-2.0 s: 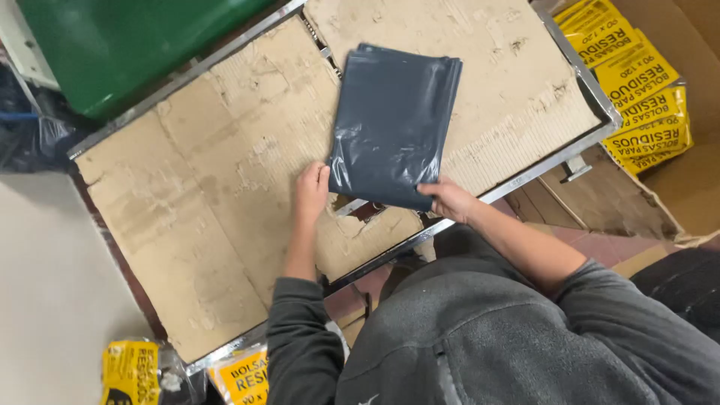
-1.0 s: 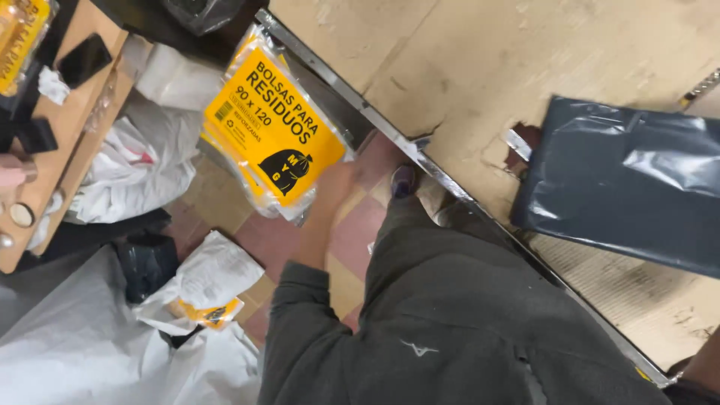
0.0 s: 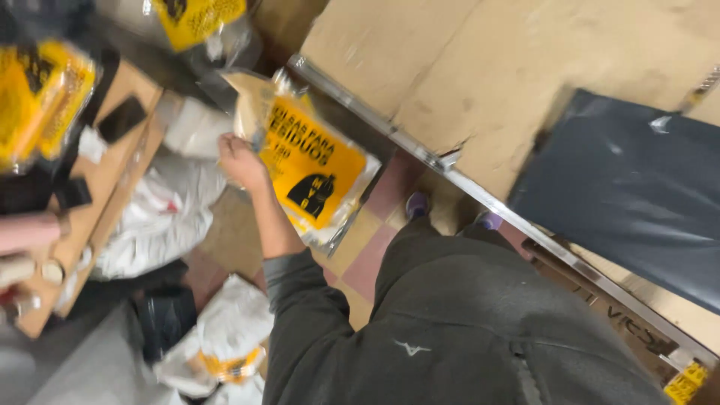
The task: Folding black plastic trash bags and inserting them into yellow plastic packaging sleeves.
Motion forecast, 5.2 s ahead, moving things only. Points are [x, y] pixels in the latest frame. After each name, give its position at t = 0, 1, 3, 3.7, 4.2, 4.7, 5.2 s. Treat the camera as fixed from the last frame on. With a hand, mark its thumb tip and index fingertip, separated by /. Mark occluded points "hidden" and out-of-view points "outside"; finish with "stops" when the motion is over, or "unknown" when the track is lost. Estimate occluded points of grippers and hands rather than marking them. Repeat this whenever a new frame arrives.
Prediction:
black plastic trash bags: [630, 191] [537, 161] outside hidden hidden outside outside
left hand: [240, 140]/[243, 133] [439, 122]/[435, 110] [577, 120]/[561, 129] [591, 99]/[588, 97] [648, 20]/[642, 35] outside outside/[625, 1]
right hand: [710, 212]/[696, 206] [599, 197]/[584, 200] outside [634, 248]/[654, 239] [651, 228]/[668, 216] [665, 229]/[667, 219] [679, 217]/[684, 209]

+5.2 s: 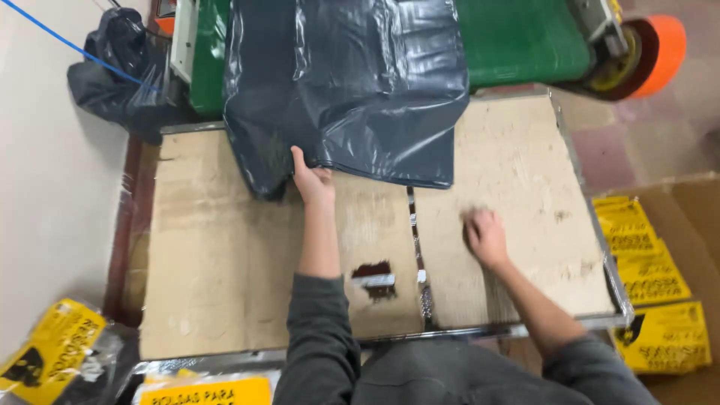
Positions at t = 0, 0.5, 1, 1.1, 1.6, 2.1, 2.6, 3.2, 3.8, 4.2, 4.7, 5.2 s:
black plastic trash bags: [347, 90] [369, 268] [386, 202] [374, 199] [393, 222] [393, 228] [386, 211] [410, 217] [394, 239] [376, 226] [381, 272] [393, 262]
left hand: [292, 147]/[308, 145] [268, 276]/[274, 253] [248, 158]/[233, 139] [234, 242]/[216, 242] [254, 309]/[250, 317] [382, 309]/[372, 276] [320, 195]/[306, 170] [251, 163]/[293, 165] [260, 182]/[260, 174] [234, 249]/[235, 240] [368, 296]/[358, 265] [373, 252]/[360, 220]
right hand: [469, 223]/[465, 217] [538, 298]/[530, 296] [508, 193]/[506, 198] [509, 220]/[507, 226] [545, 276]/[549, 288] [408, 319]/[402, 290] [445, 154]/[463, 133] [504, 149]/[506, 139] [491, 152]/[490, 143] [544, 233]/[549, 232] [382, 304]/[387, 268] [400, 247]/[408, 213]

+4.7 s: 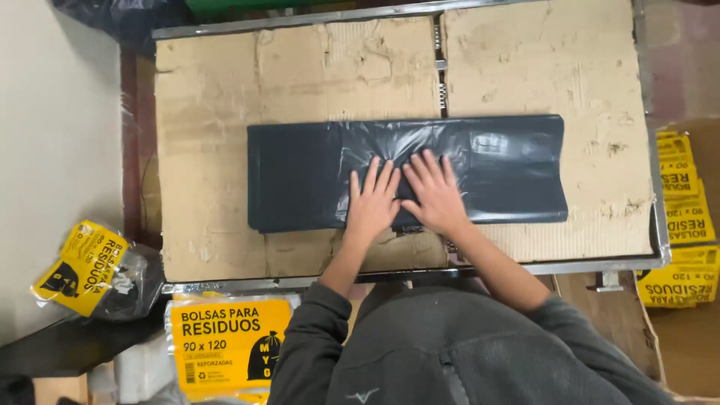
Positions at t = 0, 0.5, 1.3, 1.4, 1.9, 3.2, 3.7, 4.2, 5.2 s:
black plastic trash bags: [405, 172] [415, 163] [451, 165] [455, 169] [496, 133] hidden hidden [490, 158] [396, 212]
left hand: [387, 196]/[377, 163] [394, 149]/[380, 111] [414, 201]/[406, 197] [415, 154]/[413, 172] [413, 137]/[405, 140] [299, 310]/[291, 309] [279, 314]/[279, 314] [140, 313]/[142, 309] [303, 199]/[293, 194]
right hand: [400, 204]/[409, 167] [425, 145]/[438, 105] [411, 235]/[401, 215] [440, 219]/[430, 215] [475, 207]/[471, 206] unknown

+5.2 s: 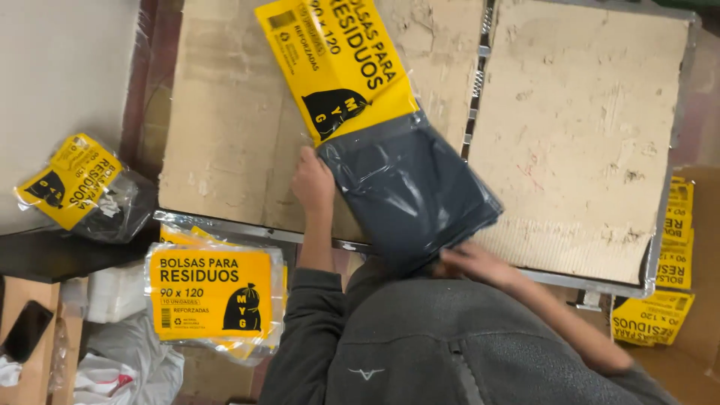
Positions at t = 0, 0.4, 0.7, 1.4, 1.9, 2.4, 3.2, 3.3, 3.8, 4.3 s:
black plastic trash bags: [411, 194] [400, 192] [410, 197] [531, 257] outside hidden hidden hidden hidden hidden
left hand: [320, 161]/[311, 153] [322, 168]/[320, 147] [343, 201]/[350, 176] [406, 224]/[407, 225] [520, 140]/[526, 139] [440, 103]/[438, 100] [398, 1]/outside [397, 7]/[407, 4] [381, 163]/[409, 136] outside
right hand: [447, 245]/[446, 244] [428, 117]/[430, 111] [462, 155]/[464, 156] [640, 302]/[664, 275] outside [530, 208]/[538, 202] [502, 192]/[509, 180] [510, 184]/[516, 173] [583, 178]/[640, 173] [643, 171]/[631, 168]

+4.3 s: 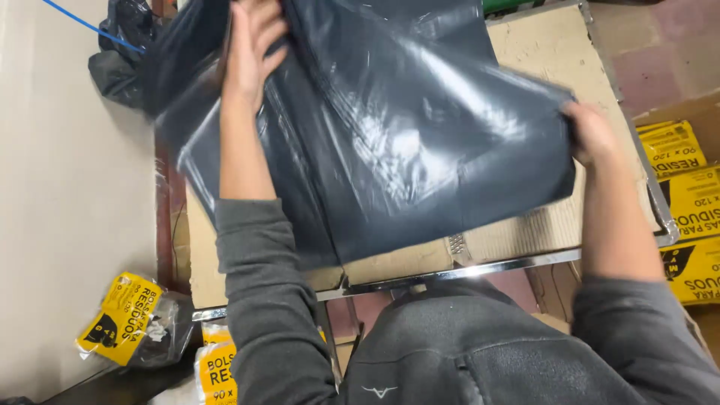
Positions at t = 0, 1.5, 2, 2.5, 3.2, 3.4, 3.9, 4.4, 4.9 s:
left hand: [236, 21]/[257, 7] [376, 197]/[363, 168] [352, 96]/[350, 87] [223, 133]/[265, 129] [234, 134]/[231, 126] [259, 214]/[257, 205] [367, 200]/[348, 177] [363, 175]/[337, 148] [366, 244]/[365, 238]
right hand: [566, 115]/[556, 117] [403, 185]/[395, 157] [466, 37]/[474, 25] [491, 75]/[487, 63] [533, 48]/[532, 40] [554, 130]/[554, 126] [405, 192]/[404, 155] [419, 151]/[429, 112] [406, 241]/[400, 208]

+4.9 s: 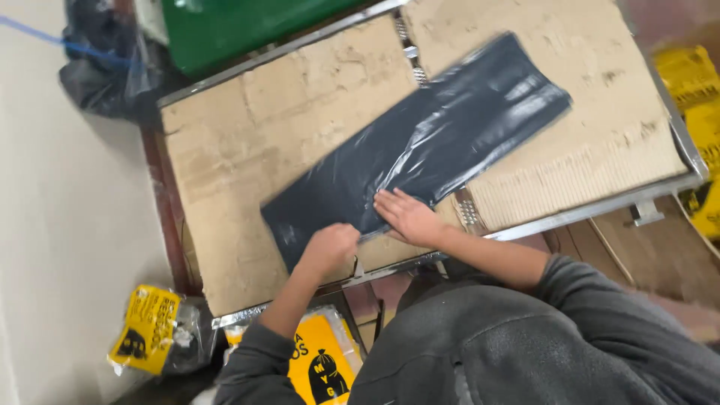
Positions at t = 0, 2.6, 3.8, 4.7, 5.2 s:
left hand: [352, 242]/[349, 235] [224, 382]/[225, 376] [245, 266]/[237, 265] [310, 297]/[303, 281] [377, 321]/[373, 324]
right hand: [391, 234]/[379, 201] [450, 137]/[453, 141] [368, 270]/[372, 272] [386, 229]/[390, 228] [419, 274]/[406, 247]

